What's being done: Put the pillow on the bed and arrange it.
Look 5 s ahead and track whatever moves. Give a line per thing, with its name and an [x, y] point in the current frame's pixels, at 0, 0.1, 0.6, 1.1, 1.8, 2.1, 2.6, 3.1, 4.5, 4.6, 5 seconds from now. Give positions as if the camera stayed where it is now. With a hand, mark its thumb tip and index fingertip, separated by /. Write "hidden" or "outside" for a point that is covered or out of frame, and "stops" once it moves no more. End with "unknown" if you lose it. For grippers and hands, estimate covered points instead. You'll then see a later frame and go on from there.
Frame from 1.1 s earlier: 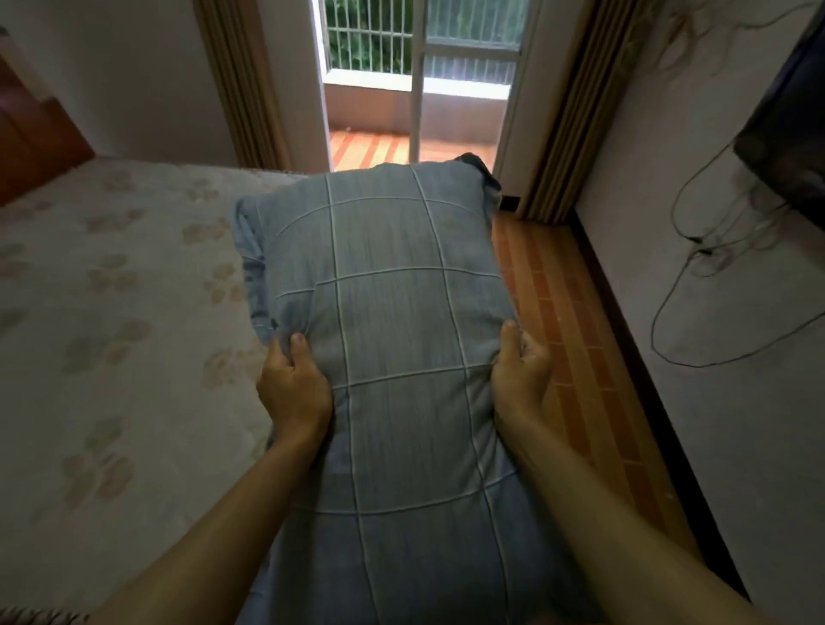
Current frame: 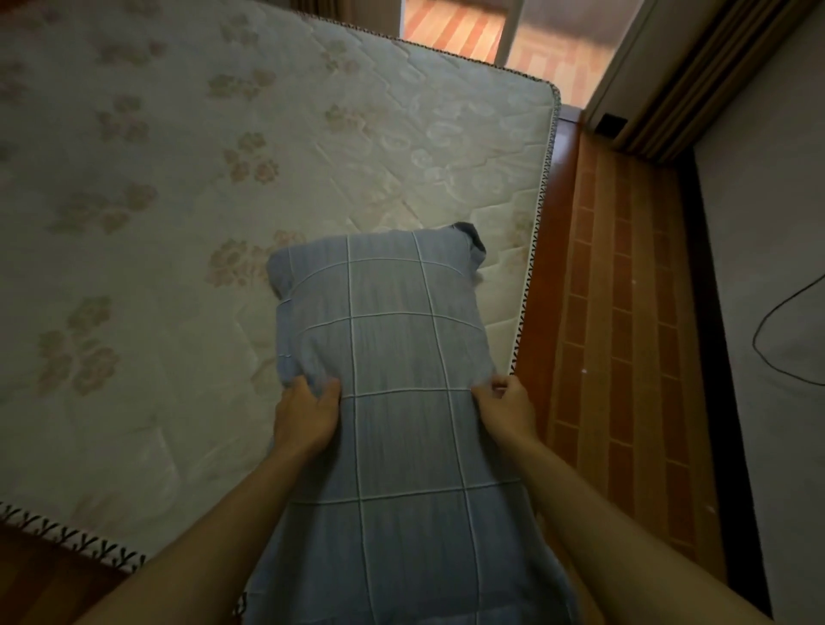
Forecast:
blue checked pillow: [397, 412] [390, 408] [391, 405] [368, 410] [368, 410] [372, 407] [366, 419] [360, 413] [379, 393] [381, 394] [377, 404]
left hand: [334, 378]/[306, 379] [342, 381]/[300, 370] [487, 435]/[418, 421] [604, 413]/[534, 400] [486, 288]/[447, 299] [479, 295]/[438, 310] [508, 382]/[443, 387] [475, 423]/[425, 396] [388, 413]/[323, 421] [371, 409]/[303, 421] [338, 396]/[276, 413]
right hand: [477, 381]/[483, 382] [474, 385]/[488, 376] [684, 404]/[661, 384] [824, 329]/[782, 321] [543, 232]/[530, 243] [490, 253]/[485, 258] [443, 258]/[450, 274] [455, 263]/[457, 272] [417, 298]/[398, 288] [399, 307]/[378, 284] [357, 336]/[340, 313]

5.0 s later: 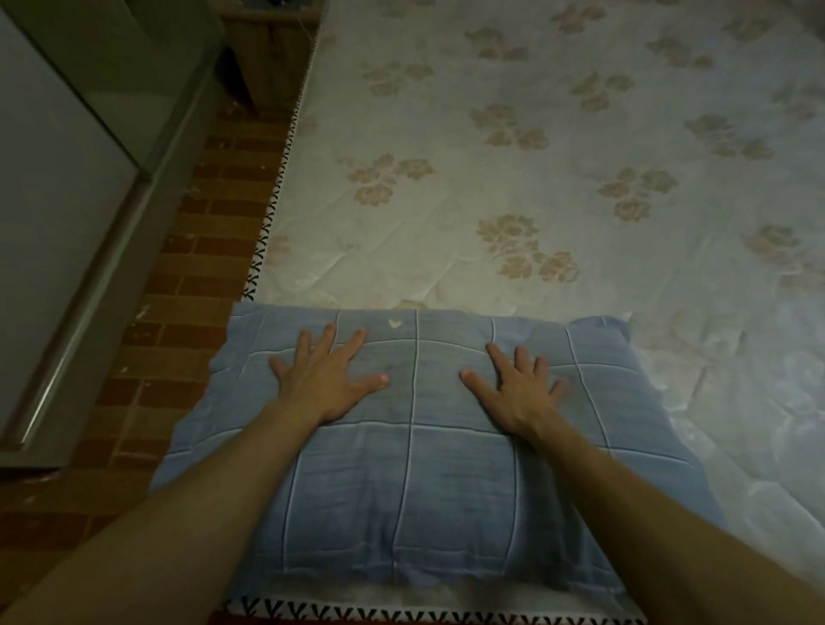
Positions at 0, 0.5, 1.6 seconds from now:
left hand: [389, 375]/[361, 326] [392, 372]/[370, 328] [313, 481]/[284, 423]
right hand: [465, 371]/[491, 344] [447, 367]/[472, 346] [556, 506]/[582, 460]

